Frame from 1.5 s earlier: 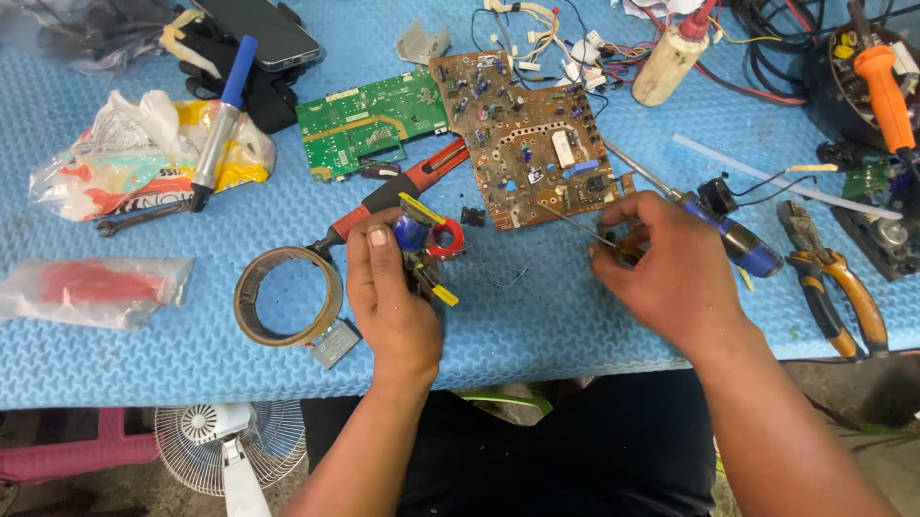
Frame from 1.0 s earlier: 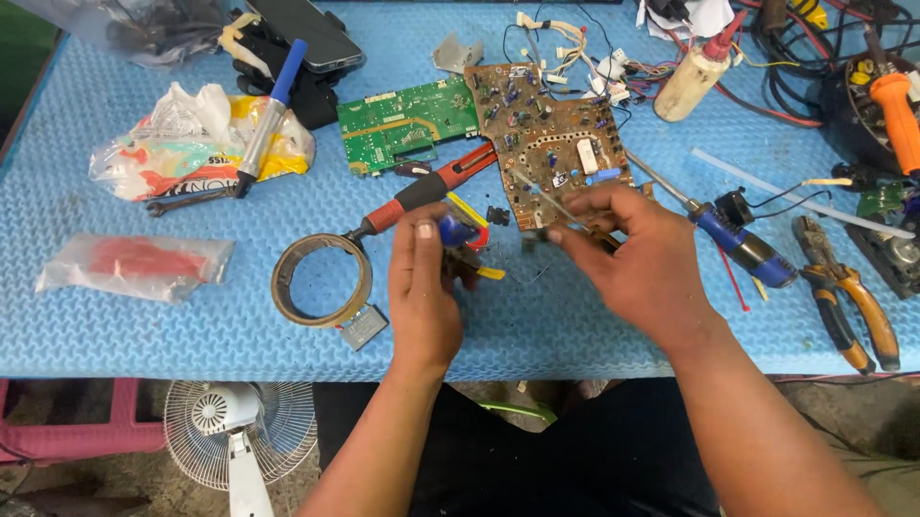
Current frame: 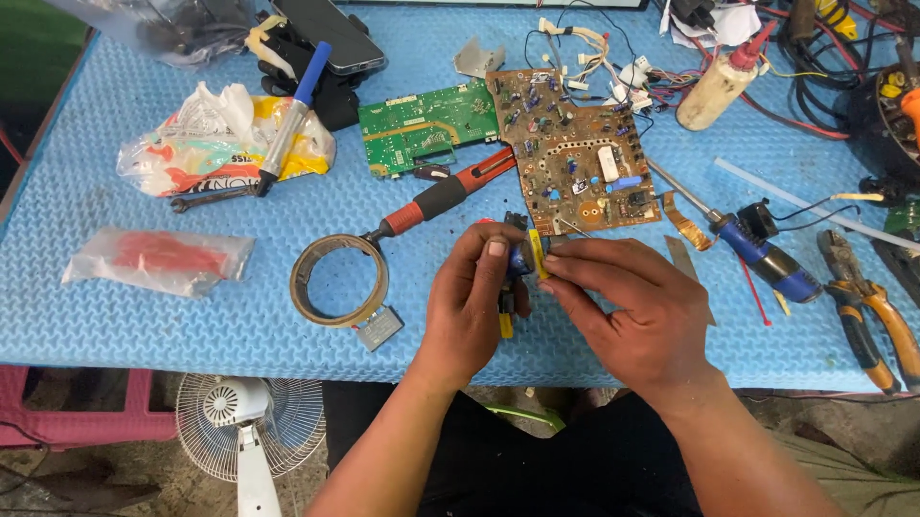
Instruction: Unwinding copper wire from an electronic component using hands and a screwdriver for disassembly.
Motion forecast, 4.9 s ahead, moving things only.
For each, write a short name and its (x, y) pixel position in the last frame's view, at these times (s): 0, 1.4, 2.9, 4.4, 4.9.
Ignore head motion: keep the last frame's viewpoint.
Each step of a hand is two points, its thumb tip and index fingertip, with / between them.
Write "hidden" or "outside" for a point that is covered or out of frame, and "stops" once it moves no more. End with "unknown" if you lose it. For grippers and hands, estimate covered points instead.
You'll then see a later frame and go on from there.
small blue-wrapped transformer: (517, 264) (525, 246) (586, 295) (618, 272) (606, 272)
yellow tape strip: (538, 254) (550, 298) (568, 263) (508, 166) (492, 202)
left hand: (498, 244)/(527, 248) (503, 260)/(526, 212) (548, 272)/(580, 259) (500, 195)/(503, 171) (610, 301)/(602, 239)
right hand: (544, 276)/(549, 263) (594, 436)/(599, 426) (604, 309)/(612, 286) (603, 295)/(611, 251) (599, 304)/(610, 264)

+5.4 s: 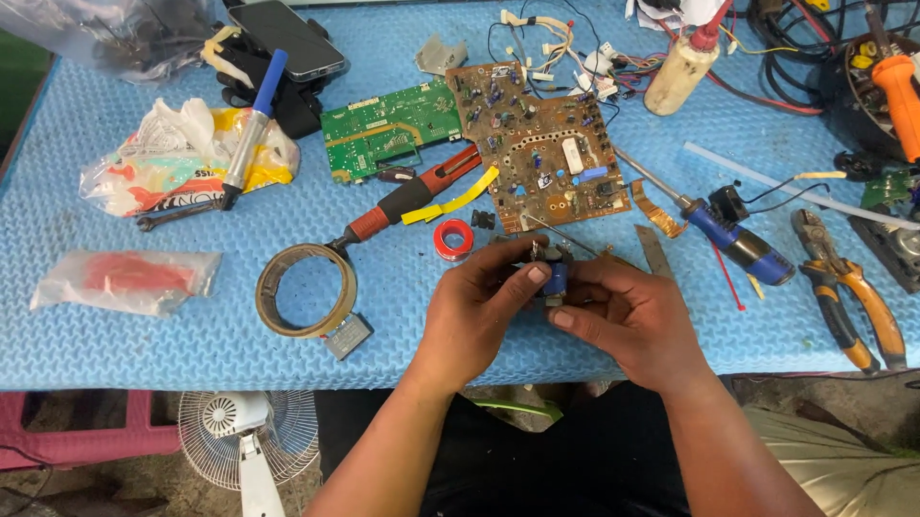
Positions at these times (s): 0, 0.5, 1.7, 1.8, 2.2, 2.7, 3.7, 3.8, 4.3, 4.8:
small blue-wrapped transformer: (551, 274) (514, 256) (562, 282) (563, 282) (567, 282) (575, 285) (576, 284) (575, 281) (545, 277) (545, 270)
thin screwdriver with black and amber handle: (575, 243) (575, 243) (642, 315) (639, 315) (637, 308) (636, 303) (643, 315) (612, 313) (696, 327) (679, 331)
left hand: (541, 272)/(538, 243) (505, 254)/(511, 228) (572, 297)/(556, 236) (572, 298)/(559, 237) (573, 299)/(556, 239) (574, 304)/(564, 241) (575, 304)/(559, 243) (573, 302)/(556, 240) (566, 293)/(537, 244) (530, 269)/(541, 226)
right hand: (558, 314)/(553, 276) (647, 270)/(649, 233) (686, 364)/(655, 310) (675, 366)/(645, 310) (672, 363)/(643, 308) (663, 347)/(626, 300) (649, 358)/(620, 309) (613, 381)/(602, 319) (692, 359)/(680, 297) (674, 360)/(658, 301)

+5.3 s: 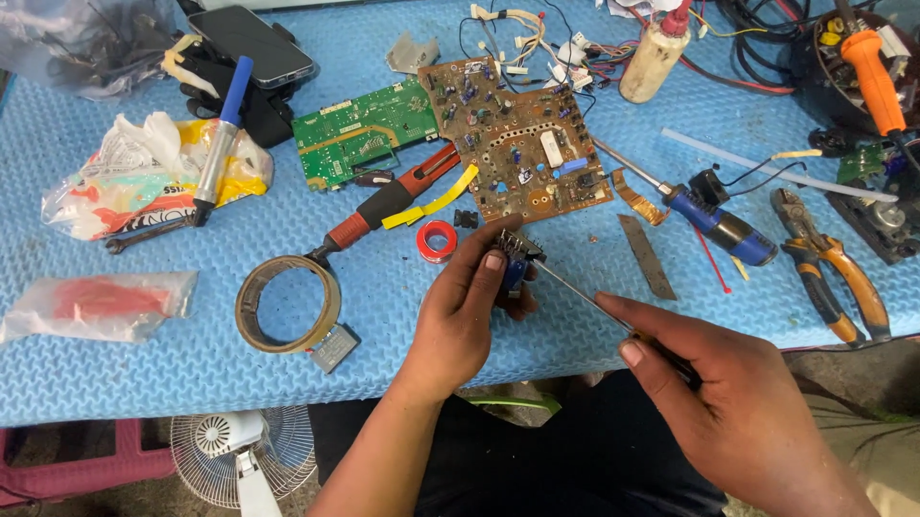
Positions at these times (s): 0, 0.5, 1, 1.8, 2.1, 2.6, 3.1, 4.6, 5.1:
small blue-wrapped transformer: (515, 264) (501, 253) (486, 247) (465, 246) (472, 245) (467, 246) (533, 279) (512, 308) (496, 299)
thin screwdriver with black and amber handle: (630, 329) (581, 312) (529, 310) (505, 320) (539, 310) (504, 309) (659, 291) (614, 279) (647, 255)
dark grey ferrite core half: hidden hidden hidden (474, 229) (482, 228) (471, 224) (547, 271) (576, 275) (604, 253)
left hand: (496, 255)/(518, 220) (514, 268)/(506, 224) (495, 263)/(478, 217) (475, 260)/(464, 222) (487, 259)/(473, 218) (480, 264)/(449, 224) (542, 304)/(528, 219) (556, 330)/(539, 289) (547, 318)/(531, 279)
right hand: (629, 353)/(605, 298) (585, 337)/(558, 281) (530, 357)/(531, 289) (511, 352)/(509, 288) (542, 345)/(525, 277) (511, 354)/(509, 288) (585, 335)/(595, 263) (604, 277)/(551, 265) (601, 271)/(576, 231)

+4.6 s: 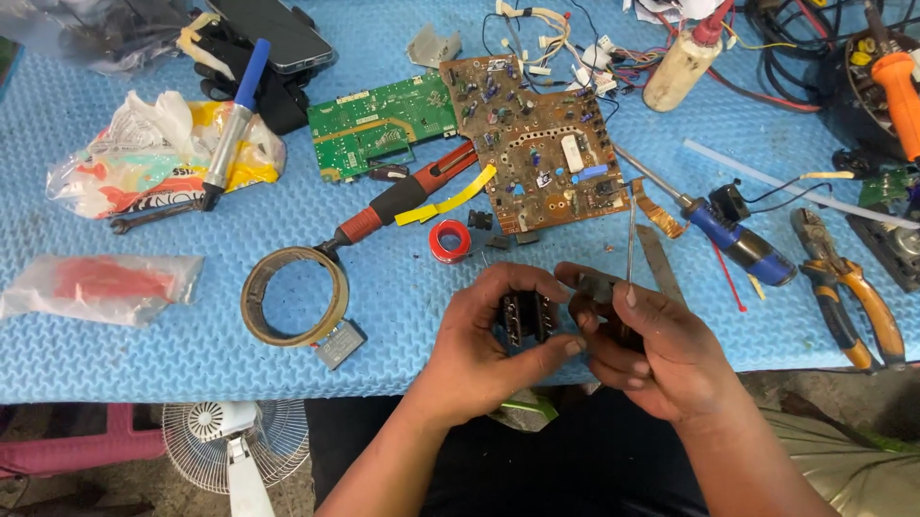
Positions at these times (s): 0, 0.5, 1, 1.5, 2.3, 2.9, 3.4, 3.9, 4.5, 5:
small blue-wrapped transformer: (528, 316) (512, 306) (490, 249) (510, 252) (536, 269) (498, 250) (503, 254) (523, 260) (524, 275) (521, 272)
thin screwdriver with black and amber handle: (630, 292) (665, 269) (616, 242) (628, 257) (599, 262) (583, 290) (569, 285) (644, 290) (617, 290) (621, 285)
dark grey ferrite core half: (594, 286) (624, 265) (546, 238) (546, 245) stops
left hand: (571, 341)/(557, 298) (564, 329)/(549, 288) (497, 271)/(502, 226) (516, 272)/(521, 229) (533, 284)/(550, 303) (495, 256)/(524, 274) (512, 260)/(521, 268) (530, 284)/(511, 234) (536, 291)/(514, 234) (543, 291)/(517, 221)
right hand: (620, 289)/(565, 273) (616, 282)/(592, 240) (554, 258)/(553, 231) (582, 274)/(574, 227) (560, 273)/(551, 245) (592, 323)/(562, 270) (579, 313)/(550, 260) (620, 306)/(606, 274) (557, 296)/(570, 281) (573, 294)/(580, 239)

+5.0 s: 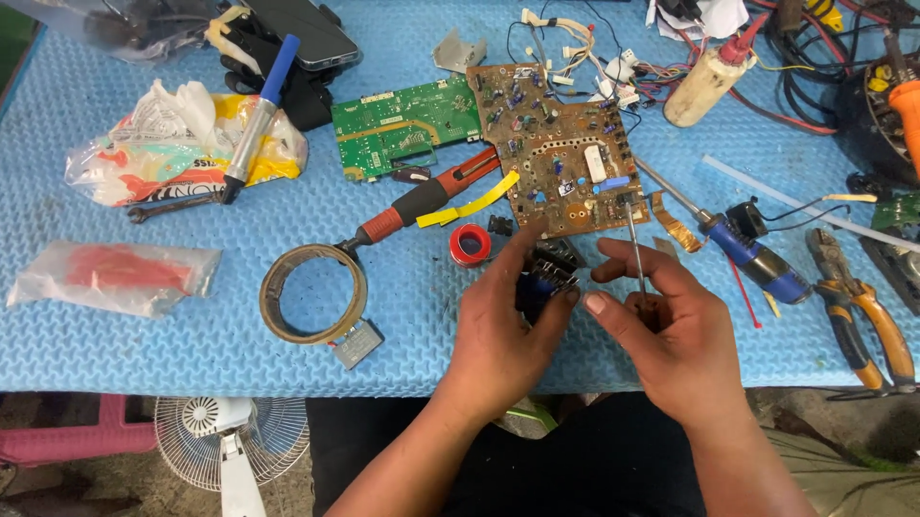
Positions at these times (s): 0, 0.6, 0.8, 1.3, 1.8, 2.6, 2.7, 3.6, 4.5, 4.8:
small blue-wrapped transformer: (546, 276) (564, 282) (569, 279) (563, 270) (562, 267) (562, 279) (548, 263) (558, 279) (574, 302) (574, 301)
thin screwdriver with black and amber handle: (643, 293) (641, 293) (640, 290) (658, 294) (649, 294) (624, 260) stops
left hand: (568, 296)/(545, 224) (578, 307)/(563, 258) (571, 305)/(575, 257) (559, 297)/(551, 255) (559, 292)/(547, 251) (549, 288)/(537, 229) (531, 271)/(536, 228) (567, 315)/(559, 245) (564, 338)/(594, 282) (564, 338)/(597, 284)
right hand: (597, 300)/(604, 246) (594, 305)/(590, 258) (613, 292)/(595, 267) (648, 302)/(635, 267) (629, 297)/(630, 266) (578, 343)/(595, 270) (663, 303)/(680, 258) (690, 290)/(692, 283) (595, 310)/(594, 297) (601, 304)/(602, 299)

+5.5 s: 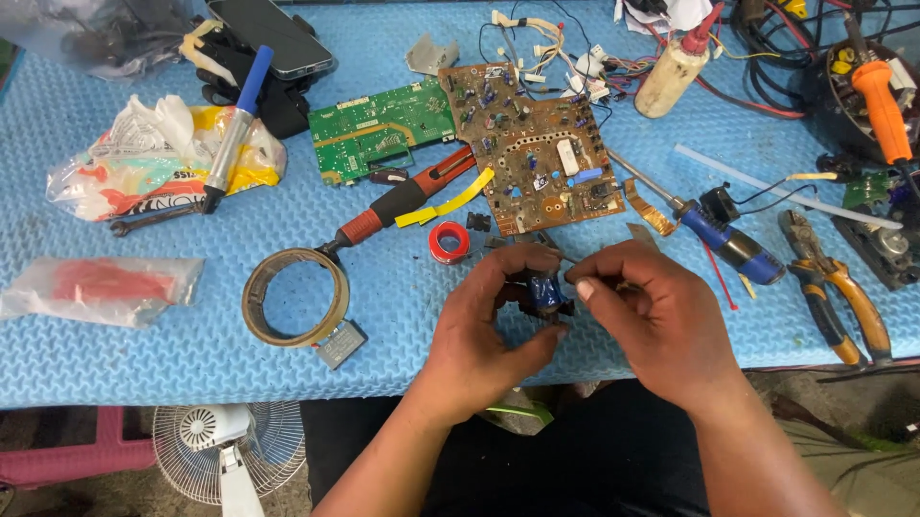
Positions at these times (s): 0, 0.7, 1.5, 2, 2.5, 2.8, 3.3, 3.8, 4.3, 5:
small blue-wrapped transformer: (543, 293) (554, 299) (539, 292) (544, 276) (526, 265) (524, 262) (527, 269) stops
left hand: (555, 330)/(551, 268) (556, 342)/(554, 274) (531, 324)/(539, 273) (543, 299)/(540, 243) (507, 278)/(517, 231) (502, 270)/(517, 227) (529, 283)/(527, 242) (521, 276)/(531, 232) (519, 275)/(529, 232) (539, 287)/(528, 252)
right hand: (586, 287)/(576, 285) (586, 291)/(574, 302) (575, 293)/(560, 294) (579, 291)/(571, 291) (575, 264)/(569, 266) (546, 291)/(553, 236) (552, 280)/(549, 276) (541, 302)/(548, 266) (564, 280)/(558, 275) (564, 279)/(555, 267)

